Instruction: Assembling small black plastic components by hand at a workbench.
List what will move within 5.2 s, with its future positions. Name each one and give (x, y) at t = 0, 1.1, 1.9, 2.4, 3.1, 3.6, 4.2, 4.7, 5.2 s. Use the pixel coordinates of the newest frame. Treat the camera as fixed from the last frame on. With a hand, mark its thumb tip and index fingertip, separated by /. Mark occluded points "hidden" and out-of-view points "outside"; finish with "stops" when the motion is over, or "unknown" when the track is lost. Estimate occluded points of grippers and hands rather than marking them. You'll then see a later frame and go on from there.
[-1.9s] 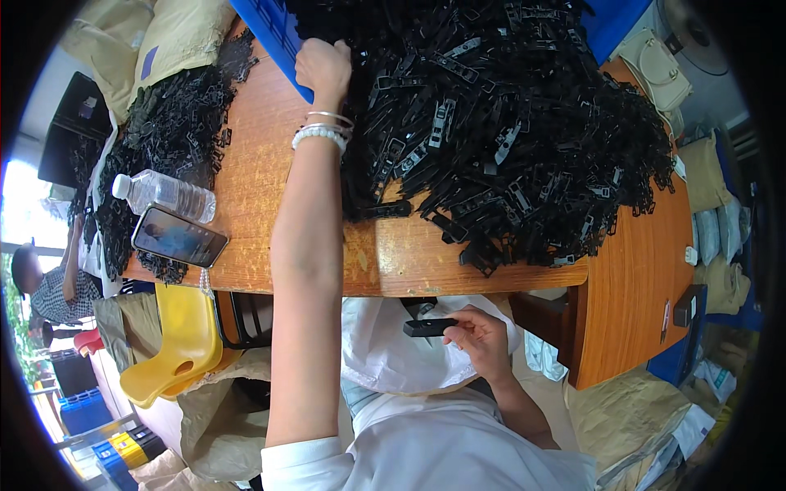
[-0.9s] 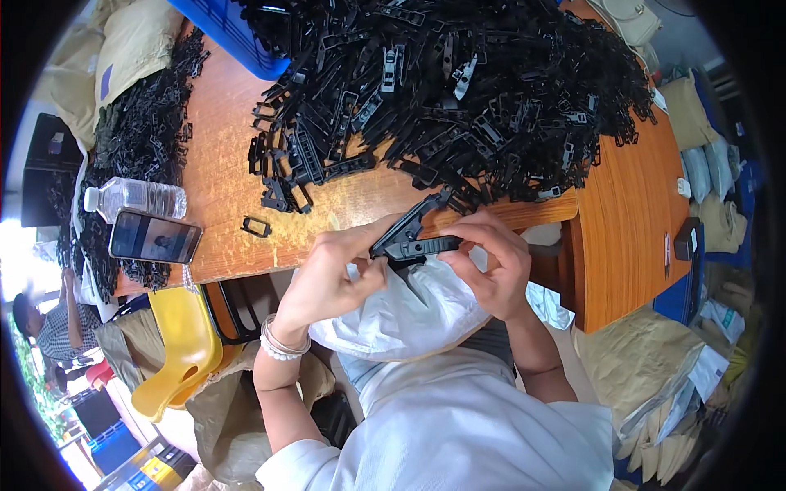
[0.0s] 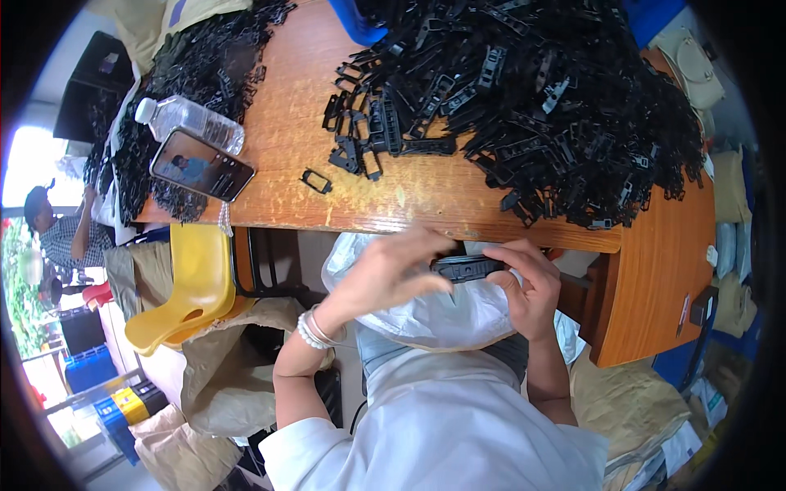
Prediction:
black plastic rectangular frame: (317, 182) (313, 178) (462, 235) (487, 251) (559, 253) (556, 238) (523, 240) (494, 249) (485, 253)
small black plastic insert: hidden hidden (519, 227) (494, 251) hidden hidden hidden hidden hidden
black plastic latch cover: hidden hidden hidden hidden hidden (520, 202) (502, 236) (485, 247) hidden
left hand: (434, 272)/(438, 241) (313, 191)/(313, 181) (465, 256)/(470, 223) (485, 272)/(492, 240) (500, 244)/(504, 230) (508, 220)/(515, 207) (492, 240)/(498, 237) (507, 262)/(505, 247) (427, 161)/(415, 164)
right hand: (486, 278)/(488, 252) (505, 270)/(497, 267) (521, 244)/(528, 235) (497, 268)/(498, 256) (564, 265)/(561, 261) (564, 252)/(559, 244) (539, 246)/(531, 243) (509, 262)/(514, 241) (505, 256)/(500, 243)

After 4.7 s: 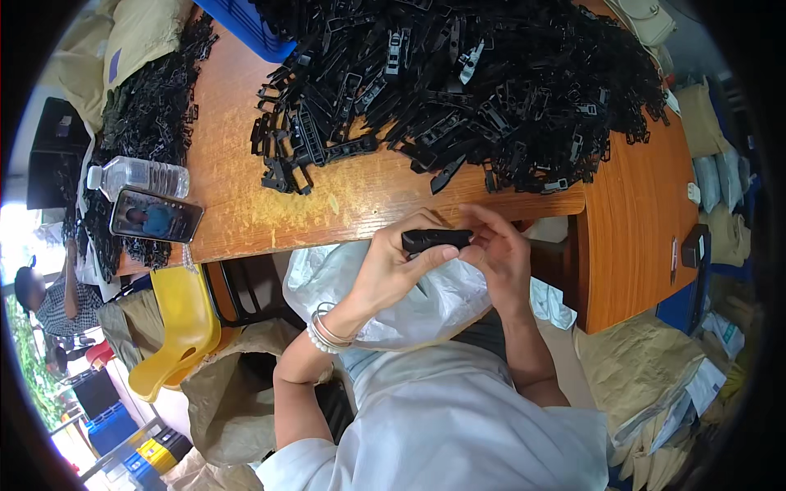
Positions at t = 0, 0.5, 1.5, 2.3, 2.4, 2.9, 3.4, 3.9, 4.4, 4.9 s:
black plastic rectangular frame: (438, 239) (435, 245) (422, 250) (411, 254) (411, 254) (416, 266) hidden hidden hidden hidden
long black plastic piece: hidden hidden (278, 136) (400, 241) (404, 243) hidden hidden hidden hidden hidden
black plastic rectangular frame: hidden hidden (298, 178) (298, 178) (298, 178) (298, 178) (298, 165) (421, 245) (423, 246) (453, 223)
small black plastic insert: hidden hidden hidden hidden hidden hidden (490, 182) (454, 245) (430, 246) hidden
left hand: (455, 251)/(451, 235) (355, 165)/(346, 170) (272, 133)/(281, 125) (413, 268)/(406, 229) (411, 272)/(407, 235) (306, 210)/(305, 185) (315, 171)/(304, 172) (407, 243)/(422, 218) (407, 230)/(429, 224) (346, 164)/(345, 140)
right hand: (459, 250)/(461, 227) (457, 244)/(449, 230) (447, 251)/(439, 238) (429, 258)/(421, 224) (431, 260)/(423, 226) (431, 269)/(427, 248) (494, 197)/(500, 189) (474, 243)/(468, 237) (442, 263)/(434, 244) (468, 238)/(466, 230)

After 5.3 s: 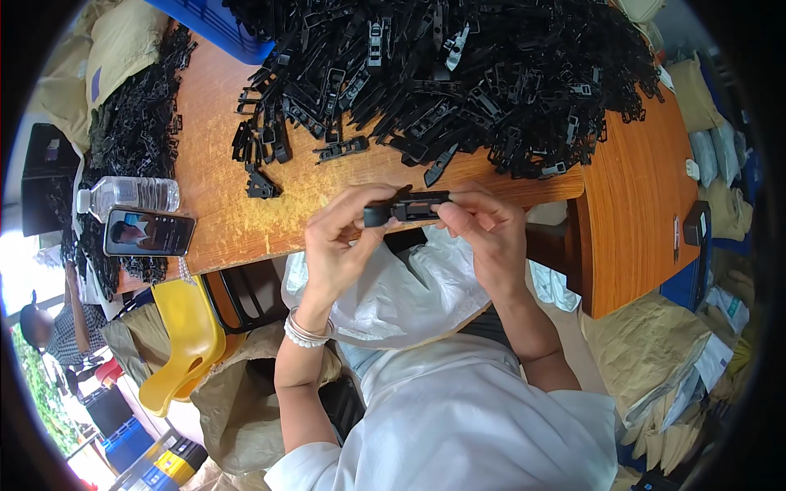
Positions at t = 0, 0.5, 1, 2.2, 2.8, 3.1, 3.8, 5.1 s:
black plastic rectangular frame: (421, 206) (419, 205) (406, 225) (444, 234) (409, 243) (411, 251) hidden hidden
black plastic latch cover: (386, 209) (403, 205) (396, 226) hidden hidden hidden hidden hidden
long black plastic piece: hidden hidden hidden (417, 226) (400, 218) (404, 227) hidden hidden
left hand: (380, 217)/(387, 187) (410, 227)/(414, 203) (425, 240)/(421, 231) (403, 215)/(408, 213) (399, 243)/(396, 212) (409, 267)/(399, 222) (297, 193)/(291, 178) (349, 201)/(356, 177)
right hand: (444, 212)/(438, 204) (437, 215)/(439, 210) (433, 235)/(431, 207) (477, 217)/(458, 201) (432, 242)/(426, 224) (432, 243)/(428, 209) (432, 256)/(422, 241) (495, 150)/(518, 138)

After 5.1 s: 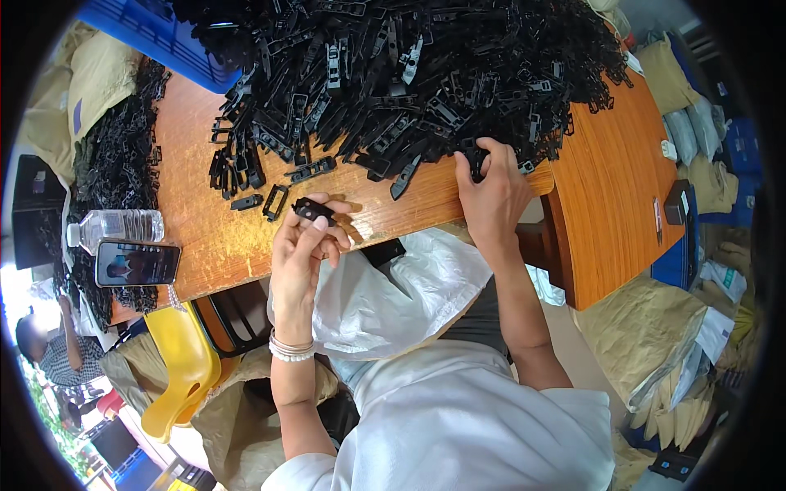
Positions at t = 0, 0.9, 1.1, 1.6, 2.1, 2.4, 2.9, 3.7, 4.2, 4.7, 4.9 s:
black plastic rectangular frame: (313, 211) (398, 236) (399, 236) (412, 248) (412, 219) (392, 232) (382, 243) (391, 255) (395, 260) (403, 228) (397, 256)
small black plastic insert: (476, 162) (409, 234) (413, 233) hidden hidden hidden hidden hidden hidden hidden hidden
black plastic latch cover: (311, 169) (311, 169) (311, 169) (311, 169) (345, 208) (374, 233) (370, 246) hidden hidden hidden hidden
long black plastic piece: hidden hidden hidden hidden hidden hidden hidden hidden hidden (326, 187) (355, 244)
left hand: (320, 220)/(327, 196) (403, 249)/(399, 220) (399, 258)/(394, 223) (378, 249)/(380, 225) (338, 220)/(339, 209) (370, 245)/(378, 242) (402, 255)/(393, 247) (247, 87)/(241, 86) (247, 98)/(241, 96) (337, 199)/(333, 172) (369, 264)/(371, 235)
right hand: (461, 156)/(482, 141) (425, 241)/(418, 229) (428, 250)/(418, 238) (424, 264)/(417, 252) (432, 225)/(427, 220) (415, 228)/(410, 231) (402, 250)/(400, 227) (415, 255)/(408, 242) (415, 261)/(408, 248) (430, 231)/(419, 209) (419, 252)/(407, 229)

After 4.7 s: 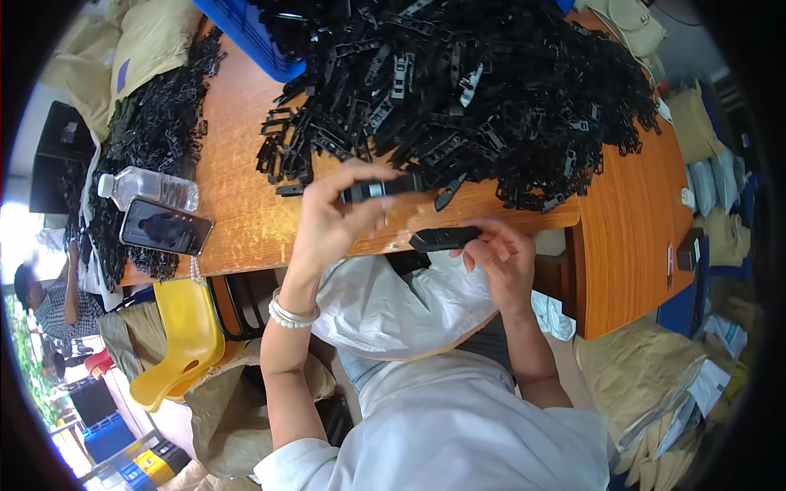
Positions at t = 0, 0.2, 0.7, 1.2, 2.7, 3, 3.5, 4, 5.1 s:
black plastic rectangular frame: (445, 238) (437, 262) (429, 270) (426, 273) hidden hidden hidden hidden hidden
long black plastic piece: (382, 188) (400, 244) (423, 248) (420, 265) hidden hidden hidden hidden hidden
black plastic rectangular frame: (323, 194) (323, 194) (323, 194) (323, 194) (419, 251) (428, 256) (427, 267) (428, 250) (445, 234)
small black plastic insert: hidden hidden hidden hidden hidden (449, 258) (433, 267) (434, 250) hidden
left hand: (390, 200)/(391, 175) (410, 266)/(416, 239) (425, 281)/(423, 241) (426, 293)/(419, 258) (425, 261)/(424, 233) (408, 255)/(442, 231) (409, 271)/(446, 248) (432, 269)/(424, 229) (420, 242)/(427, 232)
right hand: (469, 244)/(462, 223) (458, 261)/(450, 239) (446, 279)/(447, 255) (446, 278)/(442, 249) (482, 177)/(484, 172) (466, 263)/(452, 272) (451, 275)/(434, 274) (448, 267)/(450, 253) (466, 231)/(458, 234)

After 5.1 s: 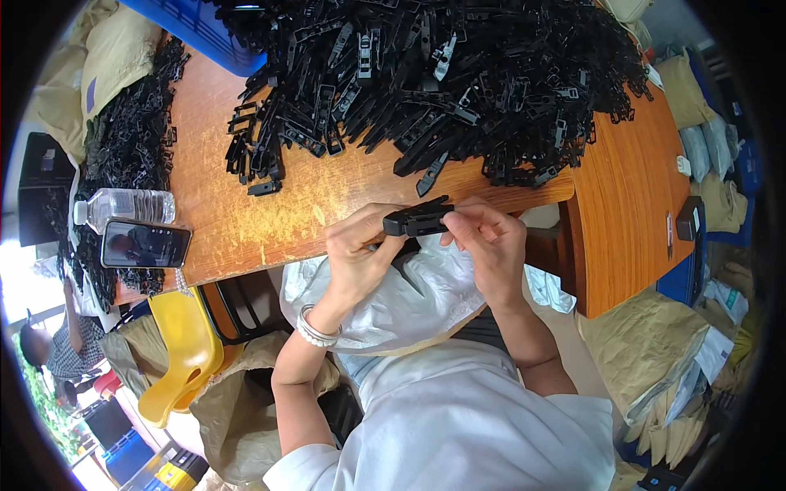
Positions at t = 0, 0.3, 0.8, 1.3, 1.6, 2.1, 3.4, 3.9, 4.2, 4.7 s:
black plastic rectangular frame: (425, 221) (426, 221) (403, 244) (420, 249) (412, 257) (407, 245) (390, 263) (395, 266) hidden hidden
black plastic latch cover: (407, 217) (409, 220) (397, 244) hidden hidden hidden hidden hidden hidden hidden
long black plastic piece: hidden hidden hidden hidden hidden (333, 200) (387, 253) hidden hidden hidden
black plastic rectangular frame: (264, 188) (264, 188) (264, 188) (264, 188) (264, 188) (264, 188) (264, 188) (267, 192) (288, 204) (381, 228)
left hand: (400, 230)/(406, 219) (402, 237)/(409, 228) (425, 251)/(417, 246) (249, 56)/(250, 58) (263, 37)/(255, 48) (321, 176)/(321, 174) (397, 287)/(387, 251) (264, 200)/(258, 185) (301, 213)/(286, 214) (396, 246)/(375, 240)
right hand: (448, 215)/(441, 218) (452, 215)/(449, 221) (429, 250)/(427, 224) (446, 247)/(439, 235) (436, 258)/(431, 243) (436, 250)/(430, 229) (414, 269)/(410, 237) (424, 268)/(420, 248) (475, 169)/(474, 153) (470, 127)/(476, 105)

